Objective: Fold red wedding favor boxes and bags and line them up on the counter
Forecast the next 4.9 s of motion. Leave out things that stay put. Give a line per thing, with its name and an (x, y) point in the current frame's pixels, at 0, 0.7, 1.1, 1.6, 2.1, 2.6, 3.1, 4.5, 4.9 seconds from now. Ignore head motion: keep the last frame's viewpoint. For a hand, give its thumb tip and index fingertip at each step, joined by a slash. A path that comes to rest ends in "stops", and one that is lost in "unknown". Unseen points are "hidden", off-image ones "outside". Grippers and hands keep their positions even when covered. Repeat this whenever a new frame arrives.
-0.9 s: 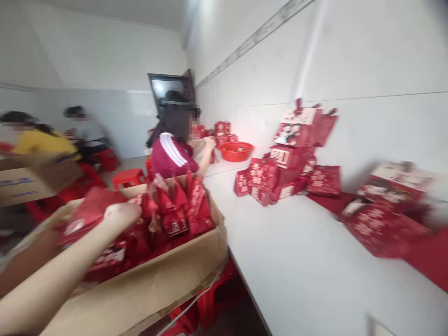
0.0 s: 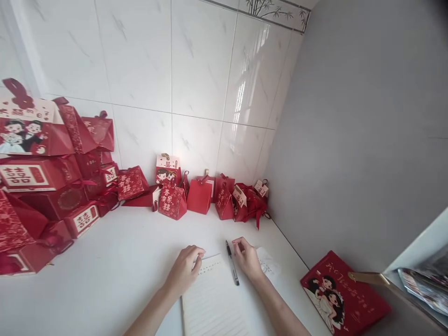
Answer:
red gift box with ribbon bow and cord handles: (256, 204) (255, 204) (248, 211) (238, 223) (211, 273) (212, 274) (218, 263) (223, 265) (206, 278)
left hand: (199, 255)/(205, 257) (200, 255)/(206, 260) (199, 254)/(206, 258) (202, 254)/(202, 238) (216, 279)/(207, 237) (208, 265)/(201, 233) (206, 263)/(211, 244) (210, 283)/(213, 257) (199, 250)/(204, 245)
right hand: (234, 241)/(231, 246) (255, 203)/(260, 201) unknown

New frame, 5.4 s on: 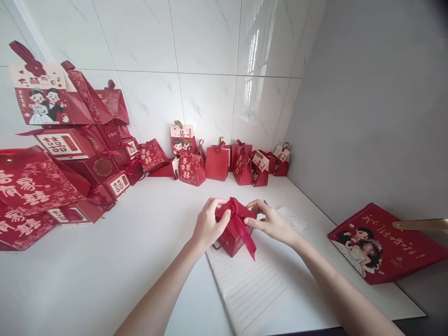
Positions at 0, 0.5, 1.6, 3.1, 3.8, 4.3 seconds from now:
red gift box with ribbon bow and cord handles: (234, 227) (242, 235) (245, 228) (250, 210) stops
left hand: (227, 210)/(228, 206) (231, 205)/(218, 218) (230, 208)/(223, 221) (232, 207)/(231, 197) stops
right hand: (244, 218)/(249, 212) (248, 208)/(266, 223) (257, 209)/(267, 215) (251, 225)/(263, 193) (249, 233)/(264, 187) (251, 226)/(262, 187)

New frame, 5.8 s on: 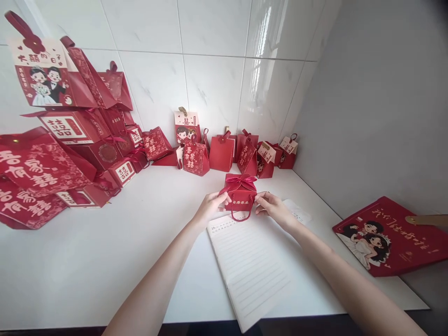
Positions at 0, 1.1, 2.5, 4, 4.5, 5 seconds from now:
red gift box with ribbon bow and cord handles: (240, 193) (239, 193) hidden (246, 231) stops
lined paper notepad: (247, 264) (247, 264) (247, 256) (213, 239) stops
left hand: (230, 193)/(230, 203) (183, 176)/(191, 178) (258, 263)/(260, 240) (240, 214)/(244, 217) (240, 214)/(244, 217) (245, 211)/(246, 213)
right hand: (253, 195)/(256, 201) (315, 185)/(317, 184) unknown

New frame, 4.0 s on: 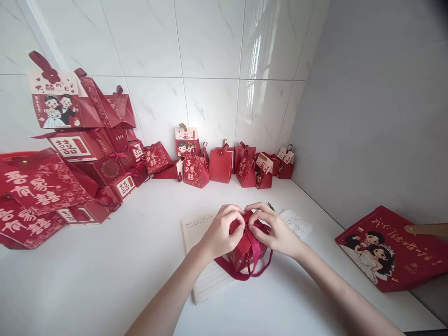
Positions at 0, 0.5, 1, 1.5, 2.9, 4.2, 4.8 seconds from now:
red gift box with ribbon bow and cord handles: (246, 245) (245, 245) (245, 244) (245, 245) (247, 245) (253, 257) (252, 256)
left hand: (240, 227)/(244, 230) (240, 227)/(244, 229) (245, 224)/(246, 226) (245, 224)/(247, 225) (248, 224)/(249, 225) (254, 233)/(252, 236) (252, 230)/(249, 233)
right hand: (253, 227)/(251, 231) (250, 227)/(251, 233) (250, 220)/(253, 227) (249, 218)/(251, 227) (250, 217)/(253, 226) (255, 236)/(258, 238) (257, 233)/(256, 231)

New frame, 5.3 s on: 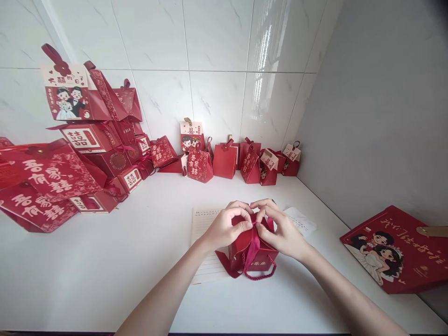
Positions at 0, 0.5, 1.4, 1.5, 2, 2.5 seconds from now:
left hand: (253, 223)/(250, 228) (246, 217)/(244, 220) (247, 222)/(245, 223) (247, 222)/(242, 223) (248, 223)/(240, 226) (237, 209)/(240, 215)

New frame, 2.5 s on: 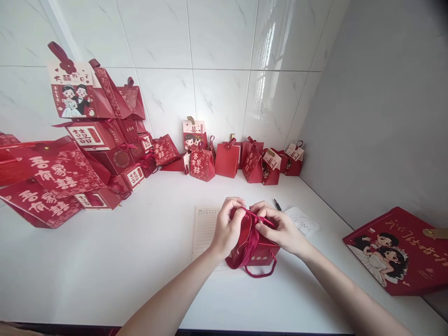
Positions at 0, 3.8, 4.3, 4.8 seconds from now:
left hand: (240, 208)/(242, 213) (212, 195)/(224, 204) (216, 195)/(226, 205) (241, 210)/(244, 216)

